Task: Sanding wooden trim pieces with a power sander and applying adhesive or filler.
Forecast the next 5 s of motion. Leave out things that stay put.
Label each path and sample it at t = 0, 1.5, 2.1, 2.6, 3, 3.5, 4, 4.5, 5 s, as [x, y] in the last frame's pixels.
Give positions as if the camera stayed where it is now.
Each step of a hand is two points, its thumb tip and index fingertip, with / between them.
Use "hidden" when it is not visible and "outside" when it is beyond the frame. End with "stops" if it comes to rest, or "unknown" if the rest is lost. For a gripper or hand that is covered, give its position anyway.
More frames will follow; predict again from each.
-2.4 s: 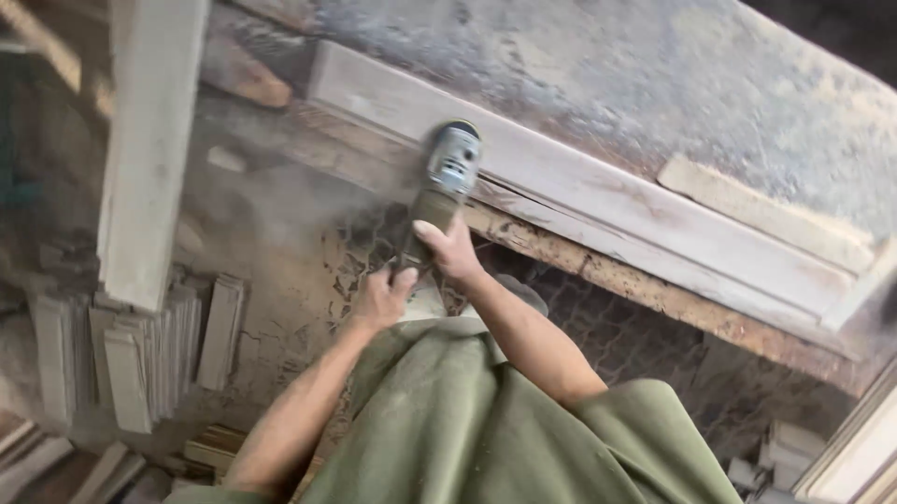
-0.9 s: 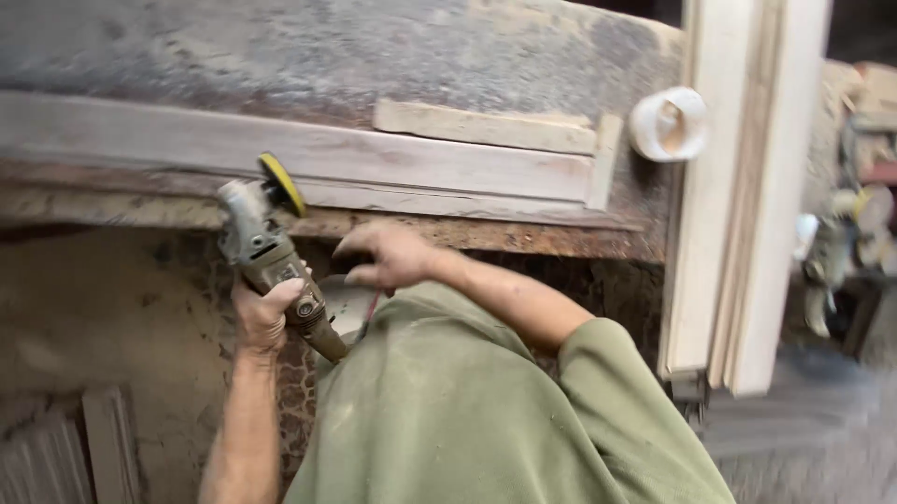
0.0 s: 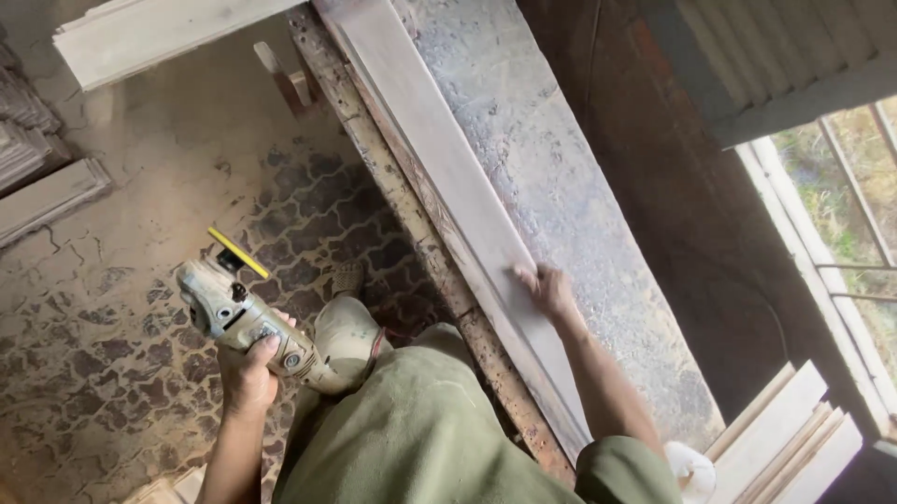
power sander with yellow-rimmed disc: [252, 322] [316, 378] [337, 379] [337, 390] [333, 391] [333, 394] [329, 396] stops
pale wooden trim plank: [469, 210] [468, 259] [432, 267] [417, 284] [420, 276] [423, 270] [419, 271] [423, 272] [434, 266]
left hand: [272, 342]/[255, 304] [345, 412]/[299, 382] [347, 410]/[318, 398] [346, 421]/[319, 411] [349, 423]/[317, 410] [346, 425]/[315, 408] [346, 423]/[306, 392] [343, 422]/[313, 401] [344, 425]/[307, 407]
right hand: [517, 269]/[524, 279] [424, 297]/[425, 309] [396, 307]/[399, 314] [390, 318]/[393, 326] [391, 313]/[393, 320] [383, 318]/[384, 325] [382, 316]/[381, 325] [393, 317]/[390, 324] [400, 315]/[393, 317]

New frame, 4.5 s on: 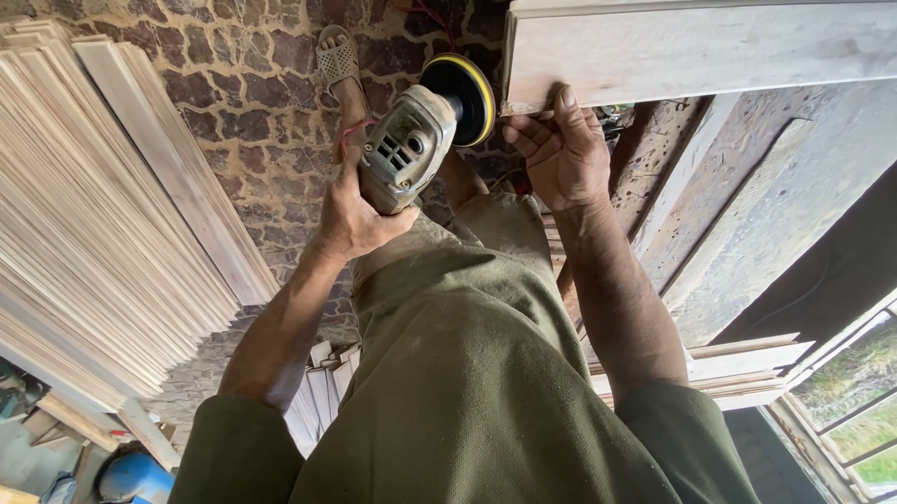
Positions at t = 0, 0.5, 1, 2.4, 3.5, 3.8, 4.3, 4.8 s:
power sander with yellow-rimmed disc: [405, 157] [402, 143] [417, 142] [631, 375] [626, 424] [663, 470] outside [527, 344]
pale wooden trim plank: [694, 49] [720, 49] [733, 47] [690, 266] [651, 346] stops
left hand: [414, 204]/[387, 153] [412, 201]/[374, 148] [414, 194]/[384, 158] [509, 303]/[539, 229] [547, 367]/[611, 345] [597, 422]/[665, 438] outside [551, 319]/[581, 296]
right hand: [573, 97]/[557, 101] [582, 97]/[569, 92] [583, 89]/[567, 92] [610, 259]/[604, 248] [523, 317]/[529, 300] [507, 383]/[535, 353] [462, 400]/[469, 385] [454, 328]/[456, 328]

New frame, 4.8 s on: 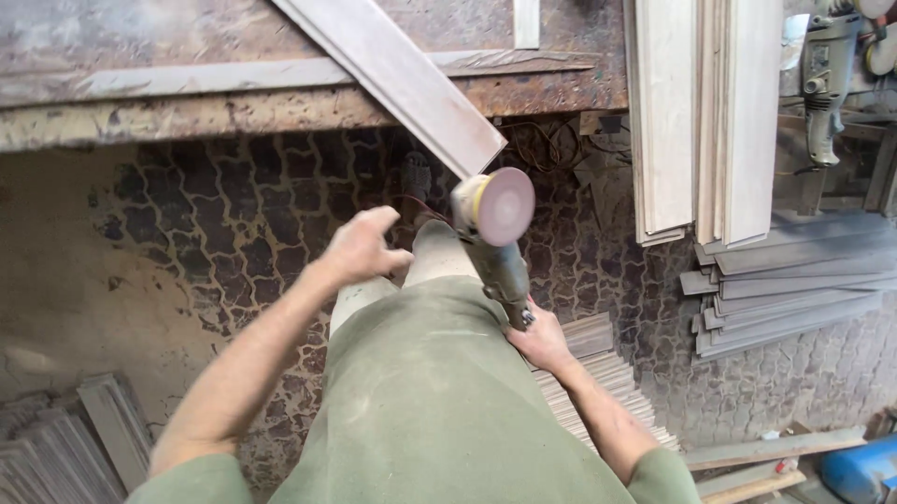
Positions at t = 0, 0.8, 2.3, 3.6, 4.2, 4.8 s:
power sander with yellow-rimmed disc: [498, 252] [613, 91] [571, 74] stops
pale wooden trim plank: [385, 73] [385, 73] outside hidden hidden hidden
pale wooden trim plank: [754, 112] [754, 112] [754, 112] [754, 112] [754, 112] outside
left hand: [403, 259]/[395, 222] [390, 126]/[387, 145] outside [89, 188]/[91, 190] [404, 83]/[385, 84] [328, 103]/[310, 100]
right hand: [502, 327]/[512, 321] [565, 214]/[572, 219] [409, 221]/[428, 204] [411, 207]/[438, 193] [551, 154]/[573, 141] [673, 115]/[754, 70]

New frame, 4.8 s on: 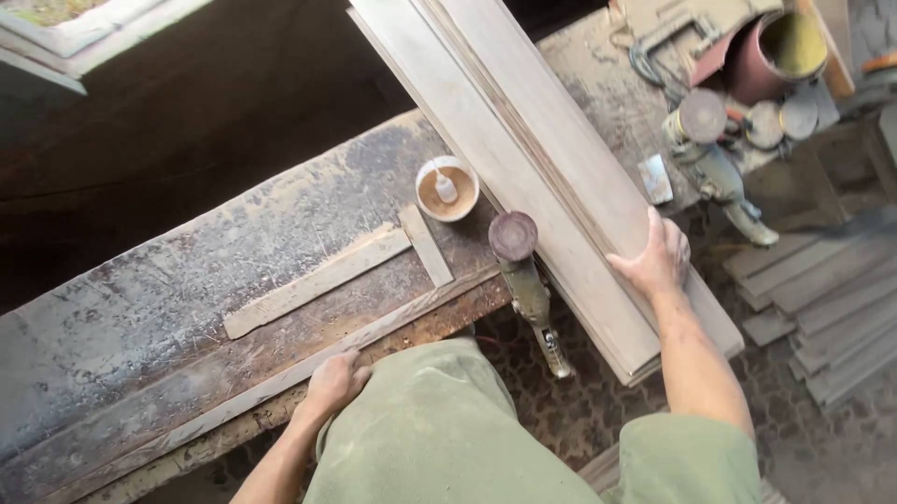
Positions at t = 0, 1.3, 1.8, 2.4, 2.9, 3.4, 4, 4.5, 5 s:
power sander with yellow-rimmed disc: [526, 283] [526, 283] [526, 283] [526, 283] [526, 283] [502, 285] [359, 390] outside outside
pale wooden trim plank: [582, 154] [158, 403] [189, 394] [202, 393] [244, 368] [222, 403] stops
left hand: [368, 372]/[358, 370] [198, 416]/[206, 415] [166, 428]/[152, 412] [190, 425]/[178, 407] [185, 394]/[180, 402] [319, 459]/[310, 453] [343, 449]/[341, 427] outside outside
right hand: [610, 261]/[651, 209] [326, 356]/[309, 333] [357, 357]/[366, 315] [361, 348]/[359, 301] [418, 353]/[435, 327] [495, 288]/[527, 263] [386, 389]/[392, 350] outside outside

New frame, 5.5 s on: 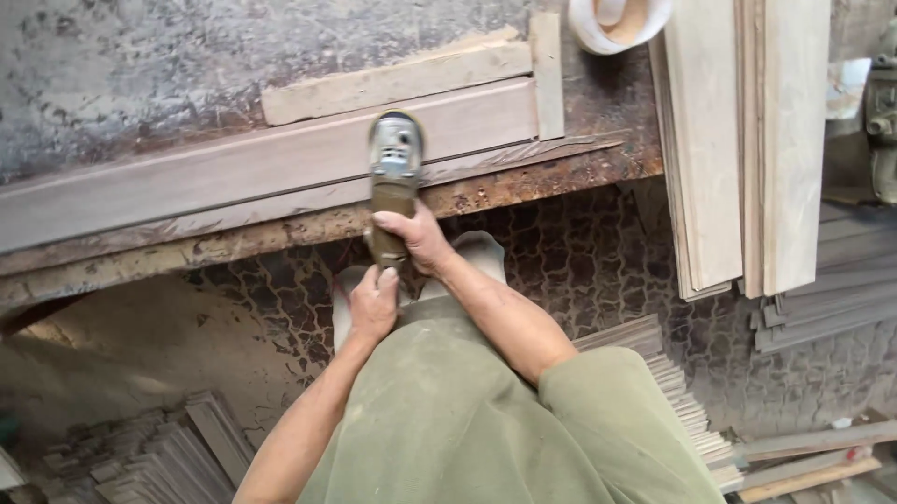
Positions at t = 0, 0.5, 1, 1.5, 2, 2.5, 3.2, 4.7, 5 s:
power sander with yellow-rimmed disc: [394, 189] [522, 150] [500, 147] [417, 169] [541, 160] [519, 168] [45, 255] outside outside
left hand: [394, 270]/[393, 274] [461, 241]/[456, 247] [471, 238]/[463, 243] [396, 259]/[396, 276] [487, 250]/[477, 256] [486, 255]/[475, 263] [185, 314]/[195, 326] outside/[24, 360] [68, 336]/[114, 367]
right hand: [369, 220]/[381, 198] [448, 190]/[461, 166] [460, 185]/[465, 167] [359, 219]/[375, 194] [482, 198]/[491, 184] [485, 211]/[488, 199] [176, 270]/[186, 249] outside [39, 304]/[63, 275]

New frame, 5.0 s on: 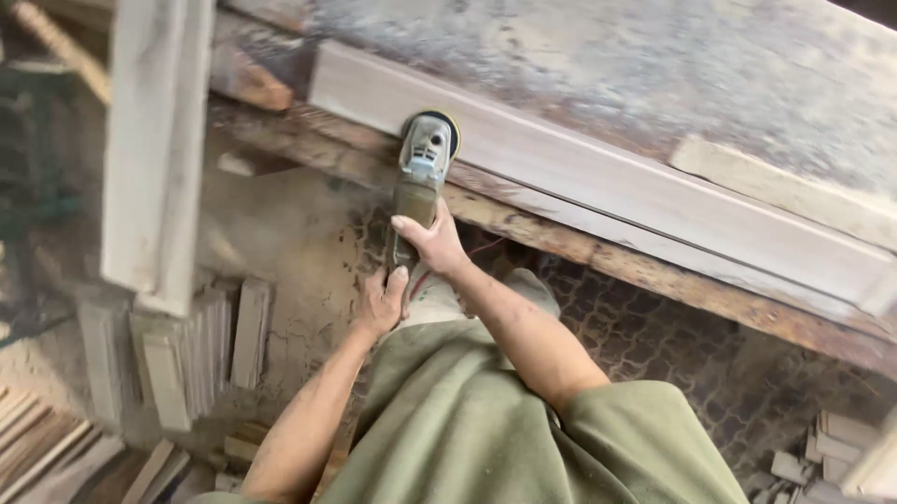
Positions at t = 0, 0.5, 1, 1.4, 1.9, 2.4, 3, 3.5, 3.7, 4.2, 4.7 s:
power sander with yellow-rimmed disc: [419, 182] [732, 283] [762, 287] [394, 152] [358, 139] [720, 250] [694, 259] [247, 147] [249, 156] [670, 278] [800, 396]
left hand: [404, 266]/[404, 306] [677, 336]/[643, 327] [720, 343]/[669, 326] [377, 245]/[378, 263] [353, 230]/[364, 254] [665, 313]/[628, 309] [642, 324]/[601, 309] [265, 225]/[299, 266] [269, 245]/[294, 269] [619, 347]/[585, 346] [710, 460]/[694, 429]
right hand: [392, 223]/[408, 201] [698, 290]/[681, 283] [735, 293]/[719, 276] [354, 193]/[368, 173] [322, 180]/[343, 162] [686, 259]/[679, 246] [670, 269]/[652, 253] [211, 198]/[232, 176] [218, 208]/[254, 191] [636, 303]/[636, 284] [776, 397]/[758, 374]

